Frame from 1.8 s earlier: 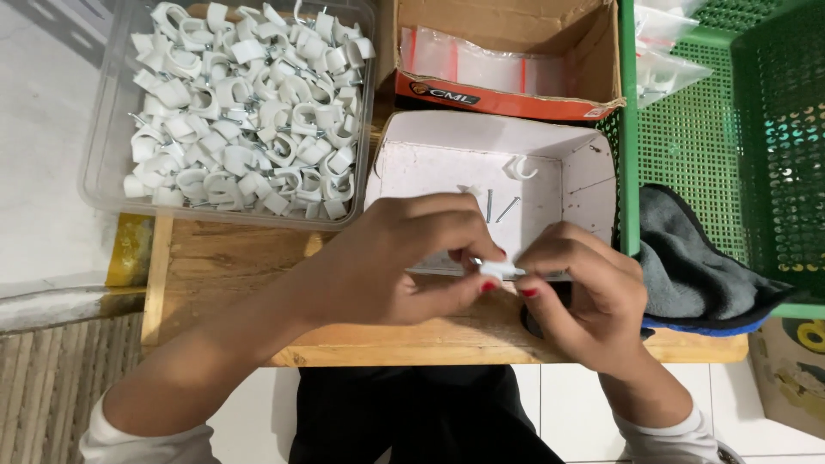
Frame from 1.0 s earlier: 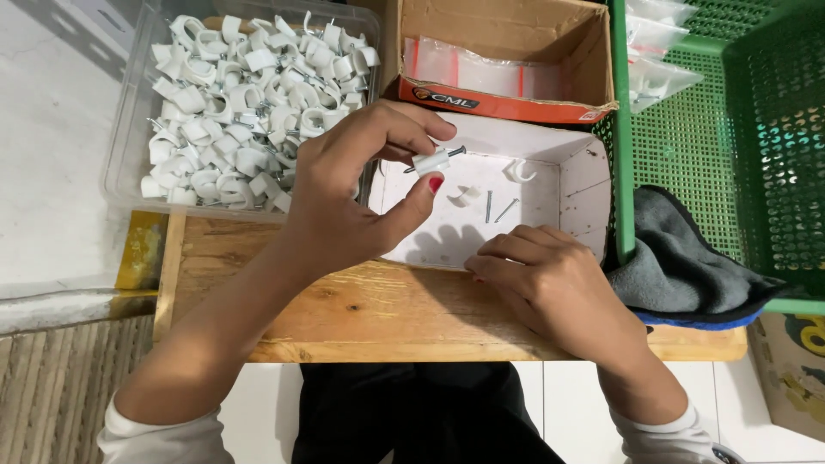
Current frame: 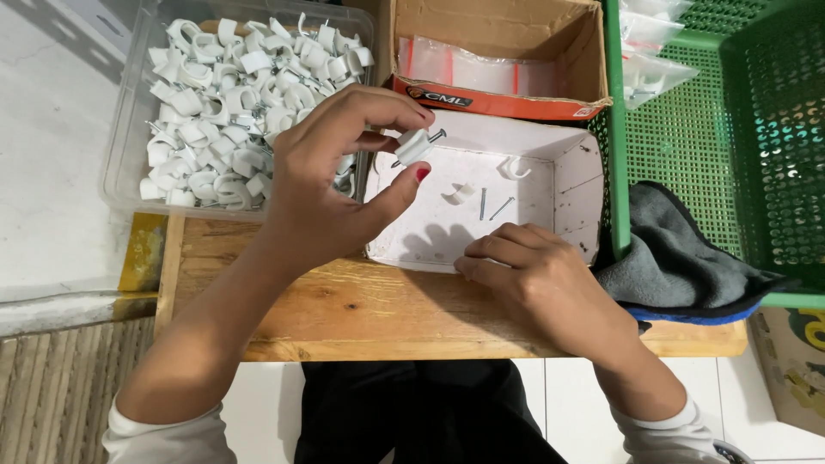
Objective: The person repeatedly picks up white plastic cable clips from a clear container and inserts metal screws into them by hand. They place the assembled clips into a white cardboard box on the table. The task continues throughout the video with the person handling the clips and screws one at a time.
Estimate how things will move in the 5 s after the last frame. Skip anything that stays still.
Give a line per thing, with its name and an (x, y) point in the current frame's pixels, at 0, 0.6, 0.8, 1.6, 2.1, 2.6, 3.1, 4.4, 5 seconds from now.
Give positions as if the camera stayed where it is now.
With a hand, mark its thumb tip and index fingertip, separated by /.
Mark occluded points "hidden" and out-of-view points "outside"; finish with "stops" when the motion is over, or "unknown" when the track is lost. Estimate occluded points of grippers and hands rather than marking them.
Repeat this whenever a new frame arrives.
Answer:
white plastic cable clip: (412, 147) (429, 163) (456, 198) (480, 352) (452, 314) (453, 310) (453, 311) (485, 335) (551, 237)
steel nail: (433, 137) (447, 150) (477, 186) (485, 353) (452, 314) (453, 310) (453, 311) (507, 333) (577, 234)
left hand: (420, 158)/(419, 128) (444, 172)/(436, 144) (467, 219)/(462, 186) (479, 358)/(472, 349) (445, 321)/(443, 316) (445, 315)/(446, 312) (447, 311)/(446, 312) (481, 350)/(477, 340) (554, 257)/(566, 226)
right hand: (482, 272)/(462, 263) (462, 281)/(460, 255) (483, 263)/(485, 210) (490, 363)/(492, 344) (463, 315)/(459, 323) (463, 315)/(457, 321) (463, 314)/(458, 324) (498, 333)/(496, 317) (598, 226)/(587, 255)

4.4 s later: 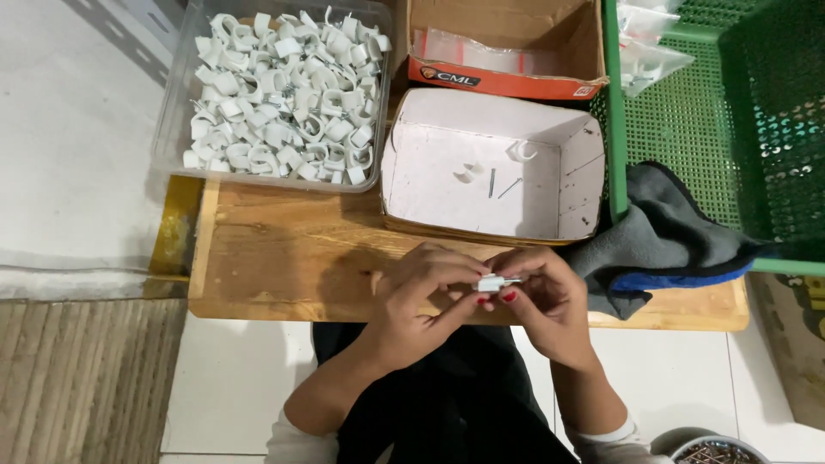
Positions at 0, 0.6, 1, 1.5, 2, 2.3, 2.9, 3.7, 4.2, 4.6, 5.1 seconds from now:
white plastic cable clip: (490, 284) (547, 176) (530, 168) (516, 189) (514, 172) (510, 166) (507, 178) (493, 231) (502, 210) (489, 168) (464, 177)
steel nail: (511, 281) (573, 172) hidden hidden hidden (531, 181) hidden hidden (518, 216) (526, 177) (511, 182)
left hand: (486, 292)/(482, 280) (550, 194)/(558, 160) (538, 172)/(537, 156) (517, 191)/(515, 184) (512, 175)/(520, 164) (502, 177)/(514, 164) (510, 193)/(511, 176) (499, 213)/(473, 226) (496, 211)/(492, 211) (488, 177)/(472, 169) (446, 191)/(465, 172)
right hand: (503, 287)/(501, 274) (588, 162)/(581, 197) (557, 160)/(553, 205) (542, 188)/(533, 207) (546, 183)/(532, 206) (540, 180)/(545, 213) (520, 193)/(536, 224) (516, 228)/(530, 242) (525, 222)/(544, 250) (545, 184)/(548, 209) (537, 179)/(535, 190)

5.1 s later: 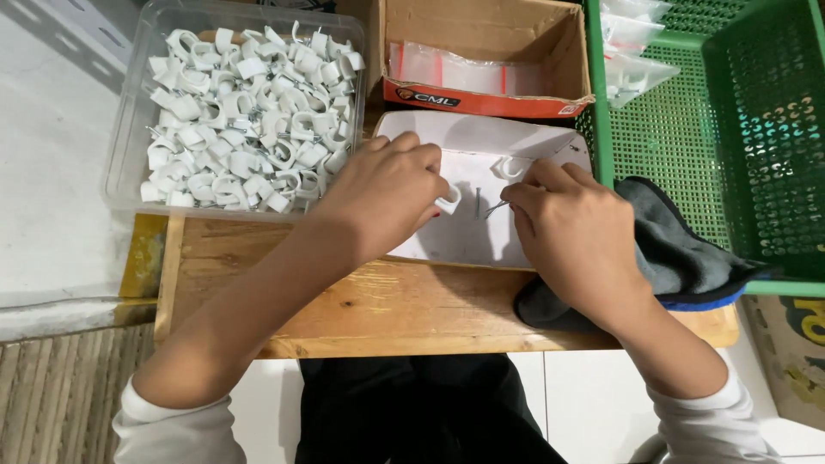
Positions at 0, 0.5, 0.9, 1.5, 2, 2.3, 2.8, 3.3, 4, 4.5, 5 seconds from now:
white plastic cable clip: (447, 198) (466, 191) (461, 195) (466, 193) (460, 191) (457, 189) (451, 186) (451, 180) hidden hidden hidden
white plastic cable clip: (509, 168) (509, 168) (509, 168) (509, 168) (509, 168) (509, 168) (509, 168) (509, 168) (509, 168) (501, 168) (478, 170)
left hand: (429, 214)/(449, 193) (423, 202)/(420, 216) (440, 195)/(434, 198) (435, 194)/(439, 200) (447, 198)/(448, 188) (447, 204)/(457, 194) (443, 203)/(439, 190) (436, 195)/(430, 187) (422, 184)/(430, 181) (420, 187)/(439, 182) (418, 185)/(438, 182)
right hand: (523, 202)/(522, 213) (525, 204)/(518, 214) (522, 196)/(514, 204) (523, 194)/(500, 190) (537, 196)/(510, 184) (528, 197)/(495, 185) (520, 204)/(476, 183) (510, 207)/(463, 187) (503, 202)/(464, 177) (535, 199)/(516, 181) (525, 198)/(495, 184)

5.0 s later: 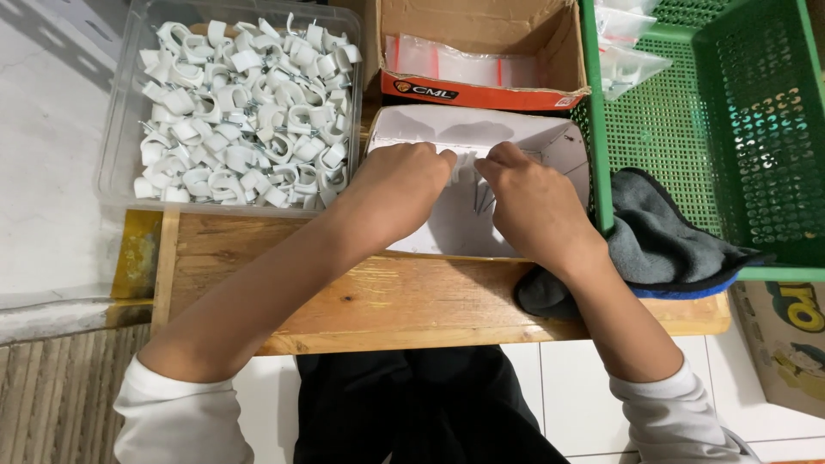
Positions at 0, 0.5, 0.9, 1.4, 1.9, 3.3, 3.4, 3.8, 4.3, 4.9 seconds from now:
white plastic cable clip: hidden hidden hidden hidden (198, 138) (476, 210) (482, 214) (488, 220) (491, 246) (503, 238)
steel nail: hidden hidden hidden hidden hidden (499, 208) (502, 210) (506, 219) (512, 226) (521, 236)
left hand: (412, 179)/(432, 175) (399, 155)/(435, 143) (258, 141)/(303, 100) (145, 185)/(176, 171) (185, 168)/(194, 126) (480, 211)/(496, 199) (482, 213)/(498, 202) (488, 223)/(498, 204) (489, 235)/(504, 231) (502, 236)/(511, 221)
right hand: (518, 190)/(488, 177) (511, 185)/(473, 161) (428, 182)/(407, 151) (227, 160)/(218, 130) (266, 159)/(205, 130) (510, 196)/(498, 213) (518, 195)/(500, 226) (512, 207)/(499, 226) (516, 225)/(509, 262) (528, 226)/(538, 271)

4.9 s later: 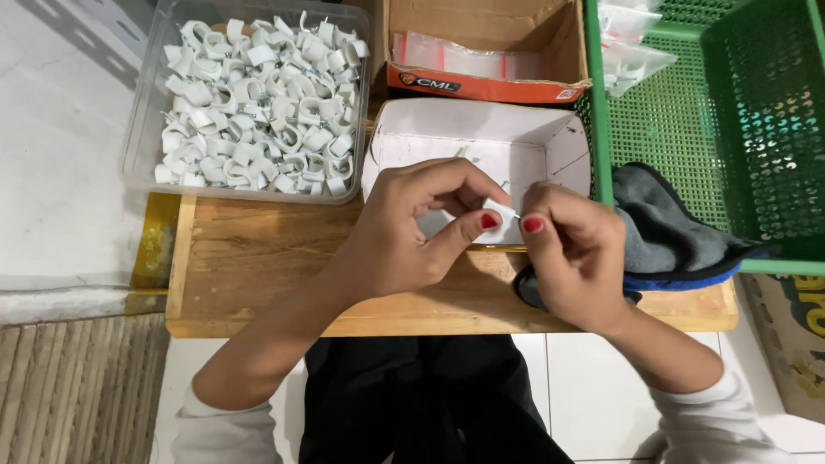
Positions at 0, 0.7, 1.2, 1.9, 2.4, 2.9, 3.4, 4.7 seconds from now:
white plastic cable clip: (499, 217) (565, 167) (496, 136) (457, 189) (460, 183) stops
steel nail: (517, 217) (585, 179) (649, 144) (497, 192) (491, 194) stops
left hand: (498, 215)/(507, 201) (565, 157)/(563, 157) (472, 138)/(497, 142) (458, 187)/(451, 184) (446, 188)/(442, 185) (444, 148)/(451, 138) (463, 130)/(462, 117) (395, 64)/(363, 73)
right hand: (525, 209)/(536, 255) (585, 177)/(624, 194) (678, 140)/(662, 215) (525, 176)/(523, 179) (519, 165)/(519, 180) (487, 171)/(470, 155) (468, 156)/(454, 142) (476, 141)/(433, 136)

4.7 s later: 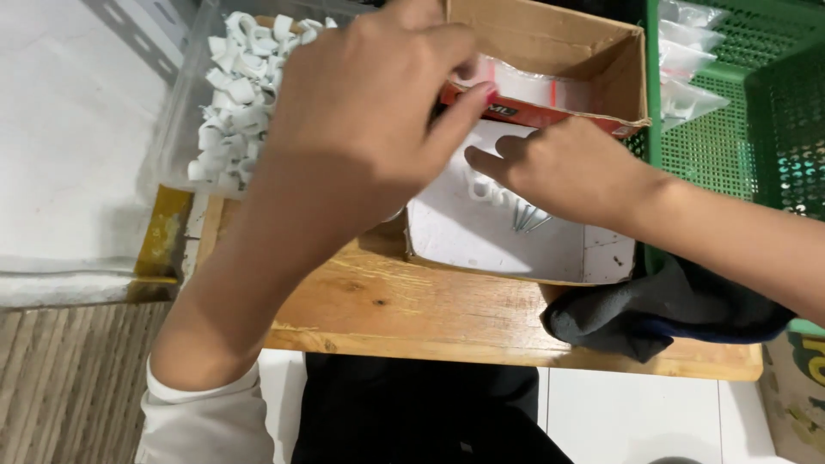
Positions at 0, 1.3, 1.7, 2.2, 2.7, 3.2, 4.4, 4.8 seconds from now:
white cable clip with nail: hidden (354, 120) (460, 166) (519, 279) (508, 248) (504, 246) (511, 234) (533, 205)
left hand: (490, 89)/(449, 93) (292, 106)/(313, 58) (448, 212)/(445, 157) (526, 304)/(504, 270) (509, 258)/(501, 252) (507, 260)/(493, 256) (522, 252)/(495, 248) (538, 218)/(517, 223)
right hand: (527, 165)/(484, 155) (367, 124)/(355, 114) (469, 168)/(465, 157) (554, 280)/(545, 282) (526, 251)/(522, 276) (511, 245)/(525, 263) (516, 246)/(531, 276) (556, 221)/(548, 234)

